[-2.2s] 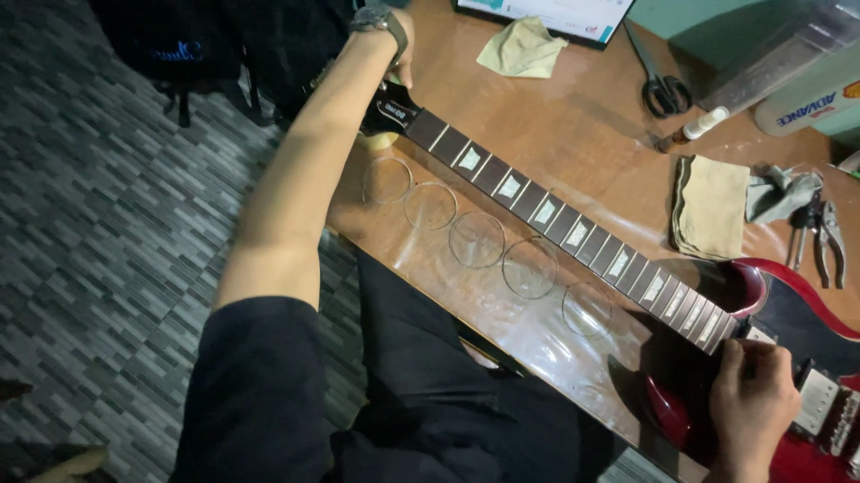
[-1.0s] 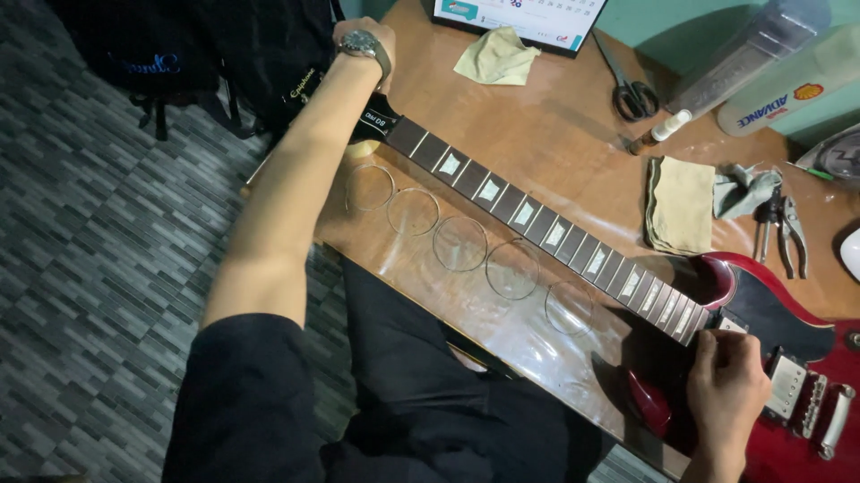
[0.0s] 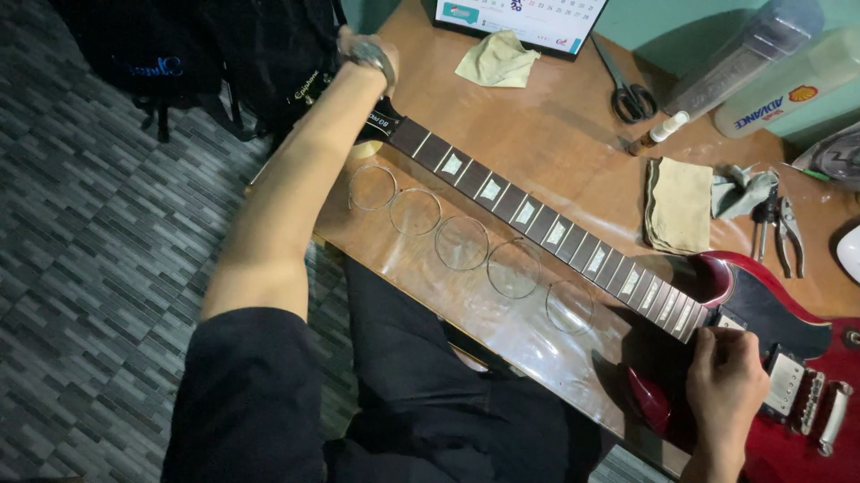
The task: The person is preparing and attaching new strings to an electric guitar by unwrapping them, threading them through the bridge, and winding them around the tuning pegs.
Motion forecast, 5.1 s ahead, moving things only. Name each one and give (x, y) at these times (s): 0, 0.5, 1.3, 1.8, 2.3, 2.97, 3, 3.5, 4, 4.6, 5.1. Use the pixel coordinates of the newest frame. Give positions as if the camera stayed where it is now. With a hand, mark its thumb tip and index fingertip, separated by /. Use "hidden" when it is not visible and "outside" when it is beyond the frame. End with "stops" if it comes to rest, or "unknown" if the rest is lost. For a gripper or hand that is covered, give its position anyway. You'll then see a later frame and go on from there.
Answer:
thin steel guitar string: hidden hidden hidden outside outside (855, 395) (854, 394) (851, 385) (859, 389) outside outside
left hand: (392, 97)/(384, 69) (395, 102)/(381, 61) (375, 77)/(367, 75) (757, 340)/(767, 341) (795, 378)/(811, 376) (789, 381)/(795, 383) (789, 381)/(795, 383) (796, 379)/(809, 376) (790, 381)/(800, 378) outside (842, 392)/(846, 392)
right hand: (706, 333)/(714, 340) (705, 330)/(711, 337) (774, 373)/(776, 372) outside (856, 392)/(854, 390) (857, 404)/(855, 394) (858, 407)/(855, 395) (855, 403)/(848, 380) (853, 395)/outside outside outside

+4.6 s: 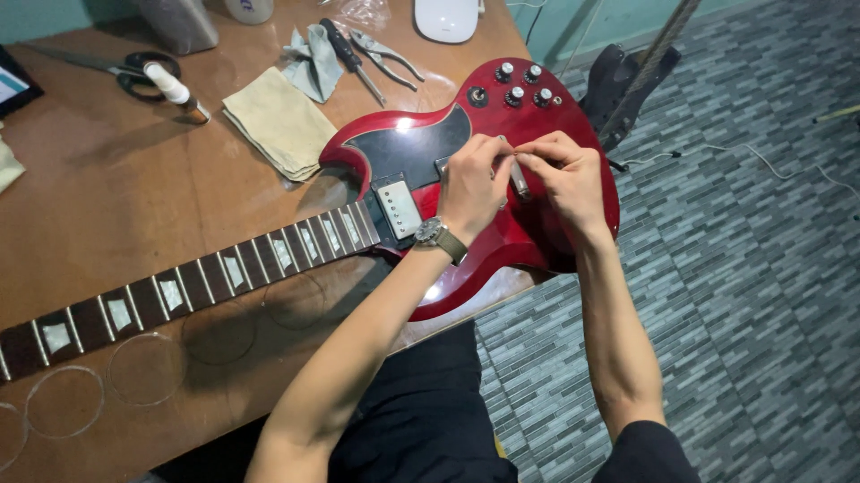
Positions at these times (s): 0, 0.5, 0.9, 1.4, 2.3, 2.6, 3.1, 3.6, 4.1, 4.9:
thin steel guitar string: (515, 152) (521, 151) (519, 146) (515, 148) (510, 146) (512, 149) (495, 144) (511, 149) (487, 147) (387, 201)
left hand: (511, 159)/(512, 152) (499, 162)/(500, 159) (478, 165)/(482, 158) (476, 165)/(482, 159) (493, 159)/(491, 153) (495, 158)/(488, 153) (481, 144)/(484, 139) (497, 154)/(489, 146) (452, 164)/(454, 170) (232, 250)/(240, 246)

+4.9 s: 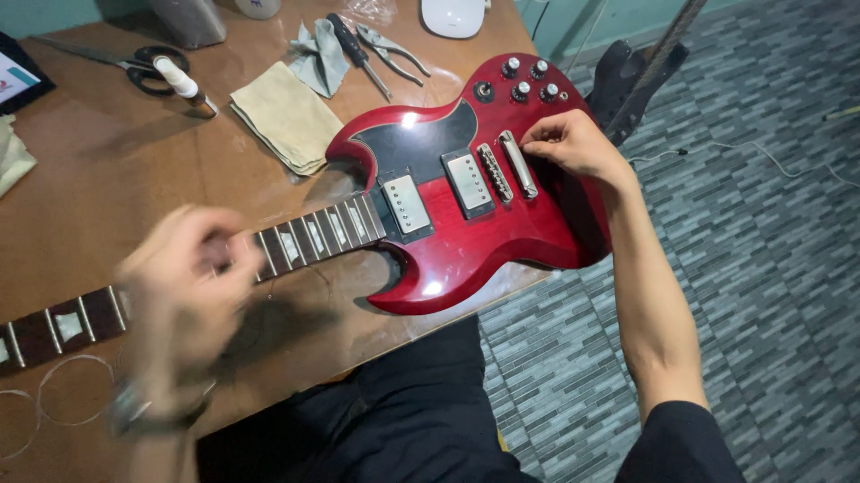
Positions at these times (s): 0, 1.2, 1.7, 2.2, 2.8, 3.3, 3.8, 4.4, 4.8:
thin steel guitar string: (390, 192) (260, 229) (240, 237) (106, 275) outside outside outside outside outside
right hand: (523, 146)/(519, 148) (523, 147)/(519, 138) (517, 145)/(517, 132) (514, 129)/(505, 113) outside outside outside outside outside

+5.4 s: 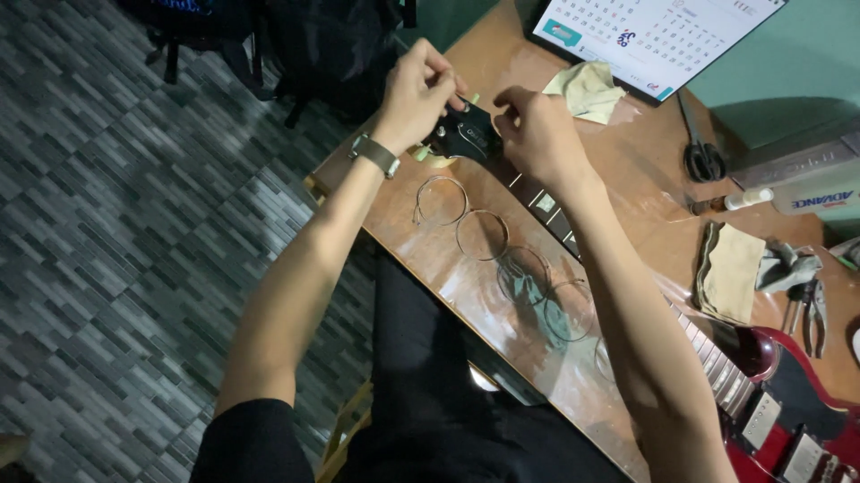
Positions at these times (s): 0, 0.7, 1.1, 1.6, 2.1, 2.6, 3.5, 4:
thin steel guitar string: (481, 113) (484, 115) (486, 113) (460, 111) stops
left hand: (449, 76)/(446, 74) (380, 78)/(380, 83) (379, 88)/(377, 93) (384, 117)/(383, 116) (389, 112)/(389, 113) (391, 105)/(391, 104) (393, 110)/(391, 107) (397, 109)/(397, 109)
right hand: (506, 120)/(496, 106) (539, 163)/(522, 150) (545, 158)/(531, 141) (460, 96)/(465, 96) (470, 100)/(466, 98) (467, 106)/(466, 96) (469, 95)/(475, 98) (468, 95)/(470, 102)

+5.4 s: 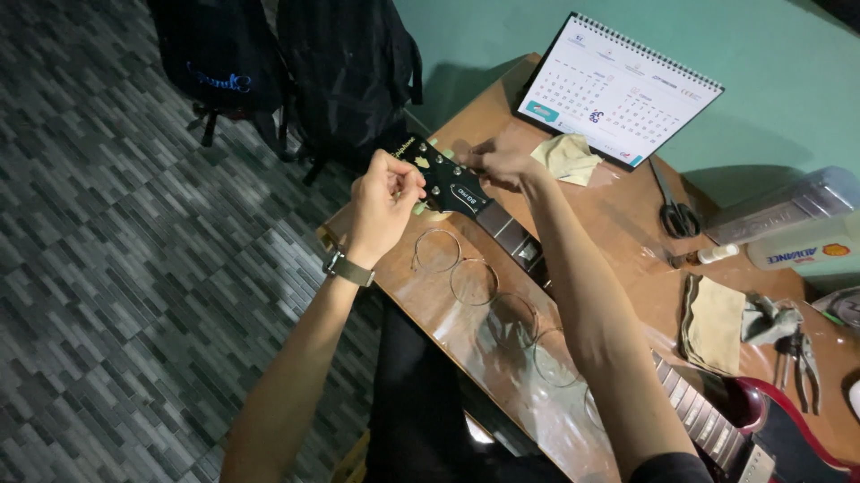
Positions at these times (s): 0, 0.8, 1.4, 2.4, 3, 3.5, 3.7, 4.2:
thin steel guitar string: (450, 173) (452, 172) (453, 173) (463, 173) (465, 172) (457, 174) (462, 175) (470, 176)
left hand: (409, 173)/(409, 173) (417, 175)/(416, 175) (420, 175)/(420, 174) (443, 160)/(441, 161) (442, 167)/(440, 169) (435, 171)/(433, 171) (444, 174)/(442, 175) (449, 175)/(448, 175)

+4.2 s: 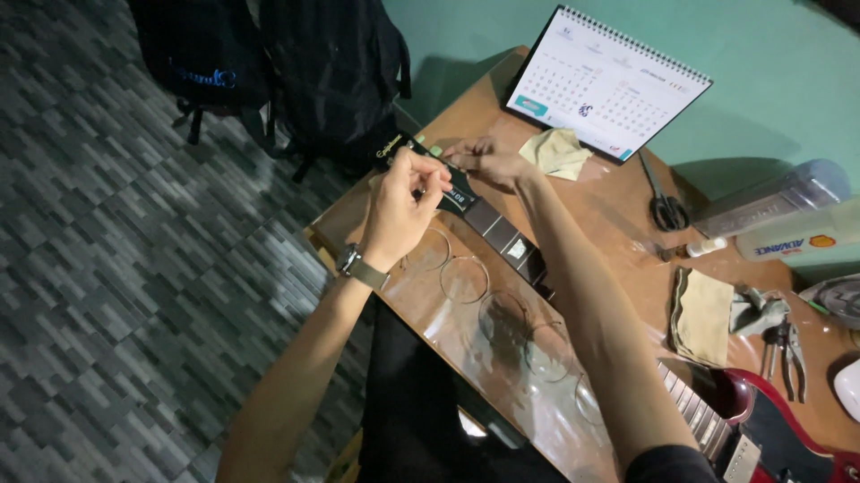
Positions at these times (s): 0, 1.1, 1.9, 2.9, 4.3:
right hand: (446, 162)/(441, 160) (456, 163)/(458, 165) (452, 161)/(455, 173) (463, 164)/(459, 171) (451, 160)/(450, 165)

